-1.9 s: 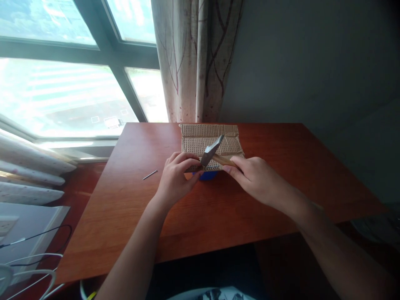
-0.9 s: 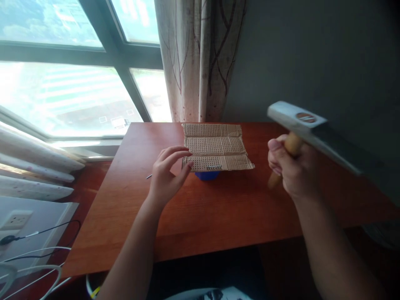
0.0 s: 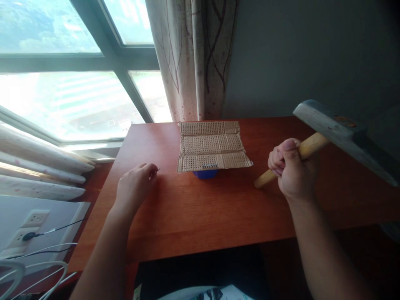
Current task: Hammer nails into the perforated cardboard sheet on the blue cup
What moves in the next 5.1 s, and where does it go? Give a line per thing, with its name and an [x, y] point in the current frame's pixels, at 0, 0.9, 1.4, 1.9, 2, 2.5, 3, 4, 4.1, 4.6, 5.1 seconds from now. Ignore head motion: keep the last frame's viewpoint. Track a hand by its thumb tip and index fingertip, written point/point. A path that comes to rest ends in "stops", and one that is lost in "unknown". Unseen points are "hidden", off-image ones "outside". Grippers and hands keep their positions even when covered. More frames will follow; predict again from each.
hammer with wooden handle: [314, 143] [310, 145] [309, 144] [288, 145] [263, 146] [225, 147] [222, 150] [220, 154] [220, 153] [221, 154] [219, 162]
metal nail: [155, 172] [195, 161] [196, 162] [197, 161] [197, 161] [193, 162] [194, 162] [196, 164] [196, 166] hidden hidden
left hand: [156, 172]/[157, 173] [196, 164]/[197, 162] [197, 165]/[198, 163] [198, 165]/[199, 163] [198, 165]/[200, 164] [198, 164]/[200, 165] [198, 164]/[200, 165] [199, 166]/[200, 165] stops
right hand: [285, 140]/[284, 161] [281, 143]/[281, 162] [280, 143]/[281, 162] [261, 145]/[265, 163] [246, 152]/[253, 162] [222, 157]/[238, 169] [221, 159]/[237, 169] [220, 160]/[234, 170] [220, 160]/[235, 171] [218, 162]/[231, 172] [217, 167]/[230, 176]

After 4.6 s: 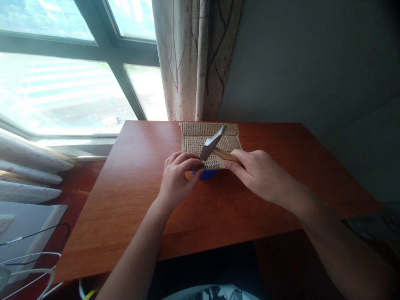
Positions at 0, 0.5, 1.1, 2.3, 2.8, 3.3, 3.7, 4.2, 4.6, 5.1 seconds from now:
hammer with wooden handle: [225, 155] [222, 162] [224, 160] [258, 148] [271, 168] [253, 174] [252, 175] [251, 169] stops
left hand: [201, 169]/[203, 166] [201, 169]/[202, 166] [201, 169]/[204, 166] [201, 169]/[204, 166] [201, 169]/[203, 165] [201, 169]/[204, 166] [201, 169]/[204, 166] [183, 155]/[177, 147] [194, 159]/[193, 159] [194, 161]/[193, 157]
right hand: [224, 162]/[234, 172] [223, 167]/[233, 176] [224, 168]/[234, 177] [255, 155]/[261, 164] [262, 151]/[265, 149] [242, 153]/[243, 153] [241, 155]/[241, 153] [265, 153]/[257, 152] [232, 162]/[226, 160] [229, 166]/[223, 161]

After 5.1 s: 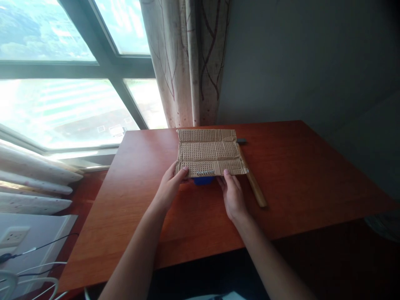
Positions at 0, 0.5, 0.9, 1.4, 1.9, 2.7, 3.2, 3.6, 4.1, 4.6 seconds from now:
perforated cardboard sheet: [209, 152] [235, 140] [269, 136] [266, 136] stops
blue plastic cup: [204, 180] [229, 171] [263, 161] [256, 160] stops
left hand: [190, 167]/[190, 162] [216, 160]/[216, 156] [258, 149]/[256, 146] [245, 151]/[241, 147] [199, 153]/[206, 157] [203, 156]/[210, 159] stops
right hand: [226, 170]/[220, 165] [253, 162]/[245, 161] [286, 151]/[283, 151] [300, 158]/[291, 160] [200, 156]/[197, 163] [204, 158]/[203, 167] stops

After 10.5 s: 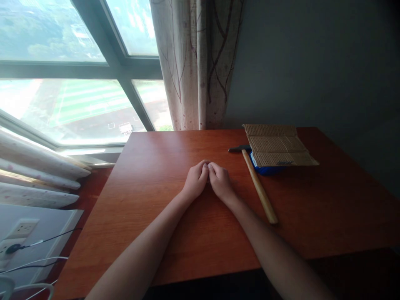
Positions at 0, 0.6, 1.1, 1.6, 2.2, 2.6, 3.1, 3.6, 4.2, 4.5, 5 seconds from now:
left hand: [207, 165]/[214, 167] [207, 165]/[214, 167] [207, 165]/[214, 167] [207, 165]/[214, 167] [207, 165]/[214, 167] [207, 165]/[214, 167] [207, 165]/[214, 167] [209, 173]/[217, 171] [239, 165]/[241, 164] [256, 152]/[253, 152] [260, 153]/[258, 153]
right hand: [209, 165]/[208, 174] [209, 165]/[208, 174] [209, 165]/[208, 174] [209, 165]/[208, 174] [209, 165]/[208, 174] [209, 165]/[208, 174] [210, 165]/[209, 175] [215, 167]/[210, 173] [306, 174]/[295, 174] [309, 163]/[295, 164] [300, 161]/[290, 160]

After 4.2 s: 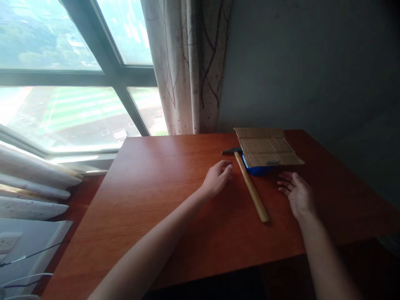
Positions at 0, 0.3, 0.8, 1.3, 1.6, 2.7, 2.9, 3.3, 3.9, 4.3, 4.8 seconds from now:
hammer with wooden handle: [248, 178] [248, 178] [248, 178] [245, 178] [218, 179] [125, 217] stops
perforated cardboard sheet: [266, 146] [266, 145] [266, 146] [266, 147] [266, 147] [266, 147] [266, 147] [266, 147] [263, 146] [200, 137] [165, 143]
blue plastic cup: [257, 169] [257, 169] [260, 170] [257, 171] [257, 171] [257, 171] [257, 171] [257, 171] [258, 171] [197, 165] [163, 168]
left hand: [231, 167]/[233, 166] [246, 154]/[244, 154] [251, 155]/[249, 155] [228, 171]/[228, 165] [215, 163]/[206, 159] [128, 187]/[121, 186] [130, 186]/[119, 187] [146, 173]/[135, 169] unknown
right hand: [293, 173]/[285, 174] [295, 163]/[284, 164] [287, 161]/[279, 161] [246, 197]/[248, 183] [223, 206]/[223, 187] [266, 187]/[263, 182] [276, 185]/[273, 181] [299, 172]/[292, 171] [282, 157]/[275, 157] [219, 148]/[211, 152] [181, 155]/[176, 162]

